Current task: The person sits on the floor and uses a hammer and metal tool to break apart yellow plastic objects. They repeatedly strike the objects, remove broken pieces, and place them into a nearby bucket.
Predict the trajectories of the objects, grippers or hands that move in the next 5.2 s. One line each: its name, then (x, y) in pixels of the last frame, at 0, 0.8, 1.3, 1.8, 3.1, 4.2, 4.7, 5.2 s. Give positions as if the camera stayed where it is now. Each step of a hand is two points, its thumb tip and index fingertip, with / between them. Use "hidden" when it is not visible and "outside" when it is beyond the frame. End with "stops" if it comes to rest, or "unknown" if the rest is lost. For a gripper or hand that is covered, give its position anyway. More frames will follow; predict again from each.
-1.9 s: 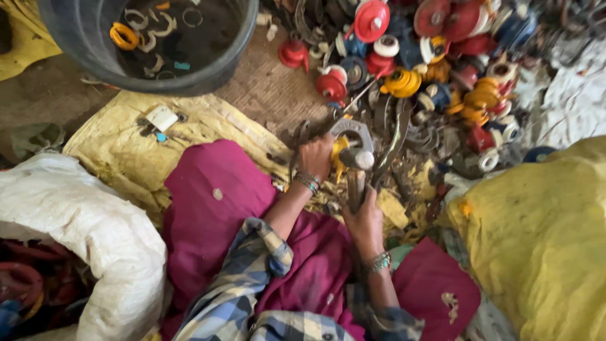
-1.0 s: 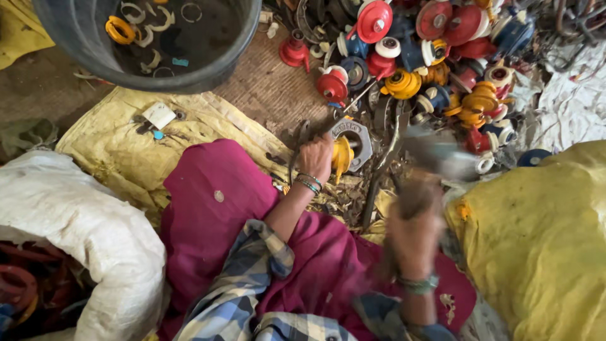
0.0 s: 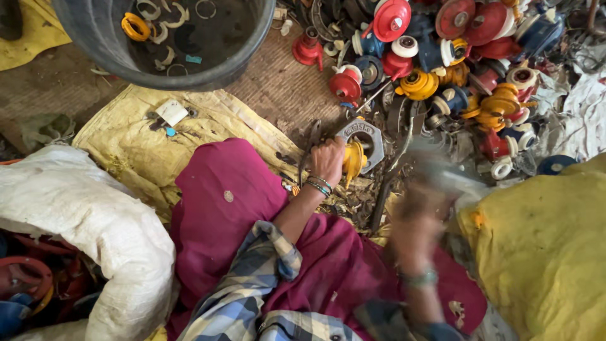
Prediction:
wooden-handled hammer: (428, 194) (380, 191) (405, 196) (393, 202) (390, 226) stops
yellow gas regulator body: (352, 158) (345, 153) (354, 147) (355, 143) (331, 130) (365, 149) (371, 170) (372, 176)
round metal and rubber diaphragm disc: hidden hidden (358, 146) (359, 142) (331, 123) (369, 149) (375, 171) (378, 177)
left hand: (338, 144)/(338, 143) (336, 141)/(337, 141) (348, 146)/(352, 131) (359, 145)/(359, 128) (350, 132)/(331, 117) (369, 147)/(365, 126) (375, 176)/(376, 153) (375, 185)/(380, 161)
right hand: (398, 201)/(415, 193) (366, 208)/(384, 192) (388, 205)/(396, 198) (382, 204)/(381, 202) (402, 183)/(410, 174) (390, 187)/(395, 180) (375, 195)/(382, 184) (377, 199)/(382, 193)

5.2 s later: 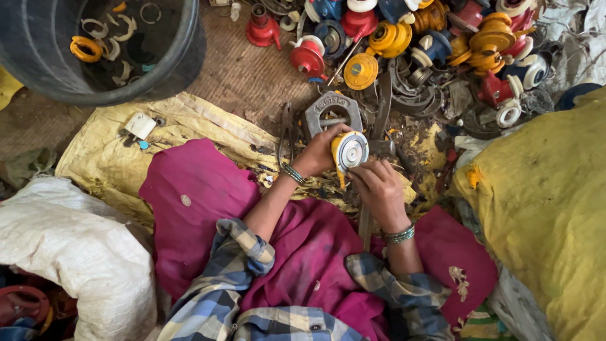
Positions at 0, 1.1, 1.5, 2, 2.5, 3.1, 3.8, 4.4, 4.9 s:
yellow gas regulator body: (348, 152) (348, 159) (351, 156) (350, 156) (350, 154) (348, 163) (342, 163) (339, 167) (337, 165)
round metal and rubber diaphragm disc: (352, 152) (354, 158) (360, 155) (358, 155) (355, 154) (354, 166) (349, 164) (345, 173) (345, 174)
left hand: (354, 161)/(353, 134) (355, 167)/(356, 144) (352, 168)/(356, 142) (353, 165)/(354, 142) (352, 164)/(354, 143) (345, 166)/(352, 146) (345, 157)/(350, 142) (346, 145)/(351, 154) (343, 148)/(347, 154)
right hand: (351, 176)/(354, 168) (349, 178)/(351, 169) (363, 167)/(366, 163) (362, 168)/(364, 164) (367, 167)/(370, 163) (351, 178)/(362, 157) (342, 176)/(360, 146) (339, 180)/(358, 162) (337, 181)/(352, 165)

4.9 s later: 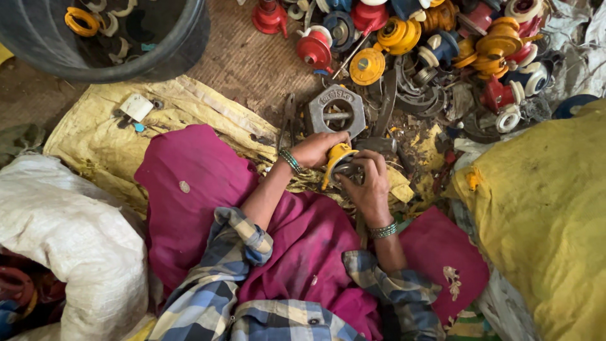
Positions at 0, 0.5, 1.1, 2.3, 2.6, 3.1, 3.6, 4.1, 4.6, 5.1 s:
yellow gas regulator body: (338, 160) (337, 160) (336, 162) (361, 141) (350, 144) (324, 116) (301, 109) (304, 104) (312, 102) (328, 117)
round metal and rubber diaphragm disc: (346, 170) (344, 167) (351, 169) (366, 152) (350, 150) (360, 149) (323, 176) hidden hidden hidden
left hand: (345, 143)/(348, 150) (340, 150)/(345, 147) (327, 153)/(342, 143) (350, 136)/(364, 126) (342, 122)/(364, 132) (300, 92)/(328, 98) (277, 90)/(295, 90) (277, 90)/(297, 86) (289, 90)/(307, 75) (341, 131)/(326, 84)
right hand: (338, 176)/(355, 160) (336, 174)/(359, 158) (346, 175)/(354, 164) (380, 156)/(381, 156) (360, 156)/(363, 161) (370, 158)/(373, 159) (327, 156)/(321, 146) (285, 60)/(287, 39) (379, 162)/(379, 157) (372, 163)/(373, 156)

